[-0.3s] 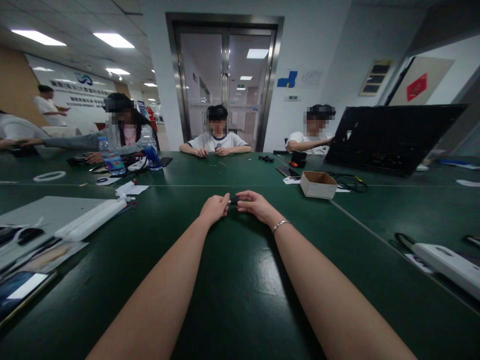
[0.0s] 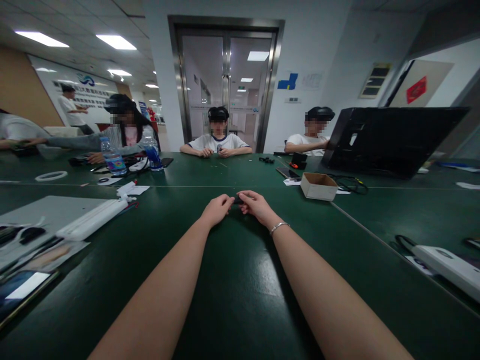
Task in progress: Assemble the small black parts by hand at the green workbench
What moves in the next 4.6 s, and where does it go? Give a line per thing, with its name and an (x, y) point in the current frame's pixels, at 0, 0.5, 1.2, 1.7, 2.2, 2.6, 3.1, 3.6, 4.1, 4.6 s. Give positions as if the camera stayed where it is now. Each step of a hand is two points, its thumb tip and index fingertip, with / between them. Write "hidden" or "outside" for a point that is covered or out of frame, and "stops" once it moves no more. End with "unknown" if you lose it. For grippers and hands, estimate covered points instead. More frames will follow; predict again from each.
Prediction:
right hand: (238, 195)/(238, 196) (238, 194)/(237, 198) (237, 203)/(235, 196) (237, 197)/(237, 200) (238, 207)/(236, 196) (237, 199)/(239, 196) (238, 203)/(238, 196) (236, 197)/(237, 196) (235, 200)/(235, 195) (236, 202)/(235, 196)

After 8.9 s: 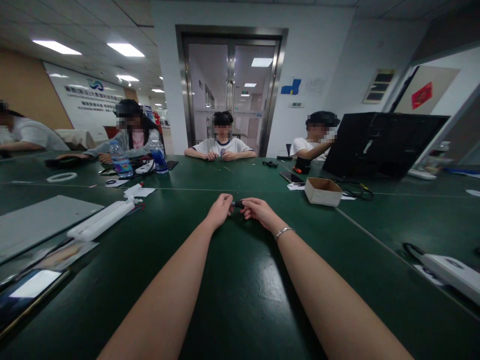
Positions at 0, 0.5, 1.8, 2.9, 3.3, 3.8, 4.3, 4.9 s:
left hand: (231, 197)/(233, 197) (229, 199)/(233, 199) (233, 200)/(235, 199) (234, 201)/(237, 201) stops
right hand: (242, 202)/(240, 202) (242, 202)/(240, 202) (242, 203)/(239, 202) (242, 204)/(239, 202) (242, 202)/(241, 202) (241, 201)/(240, 198) (241, 204)/(244, 193) (240, 204)/(243, 194)

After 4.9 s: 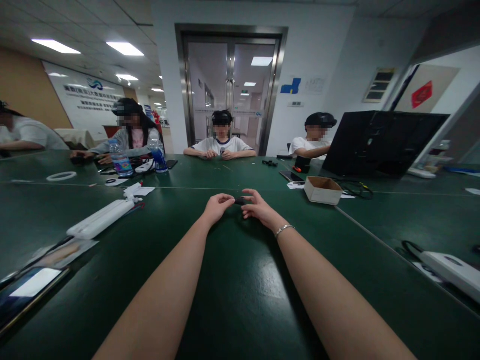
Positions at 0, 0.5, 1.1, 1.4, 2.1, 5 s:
right hand: (240, 203)/(243, 193) (241, 201)/(240, 197) (241, 199)/(241, 197) (240, 203)/(241, 197) (236, 214)/(237, 207) unknown

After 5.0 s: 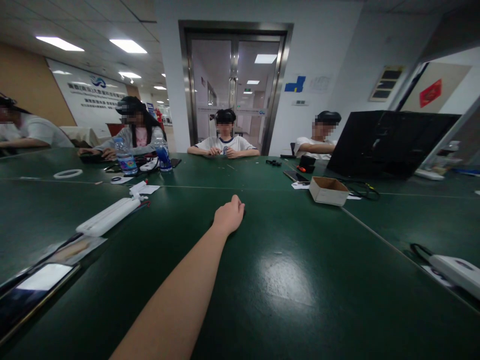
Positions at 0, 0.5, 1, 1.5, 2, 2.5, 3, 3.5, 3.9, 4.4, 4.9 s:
small black plastic part: hidden hidden (244, 209) (235, 202) (237, 202) (241, 201) stops
left hand: (243, 204)/(240, 206) (244, 205)/(241, 207) (243, 202)/(239, 204) (235, 196)/(233, 198) (237, 193)/(236, 199) (240, 198)/(239, 198) (239, 196)/(238, 199) (238, 195)/(237, 200) (239, 195)/(239, 208) (240, 195)/(238, 205) (237, 196)/(237, 197)

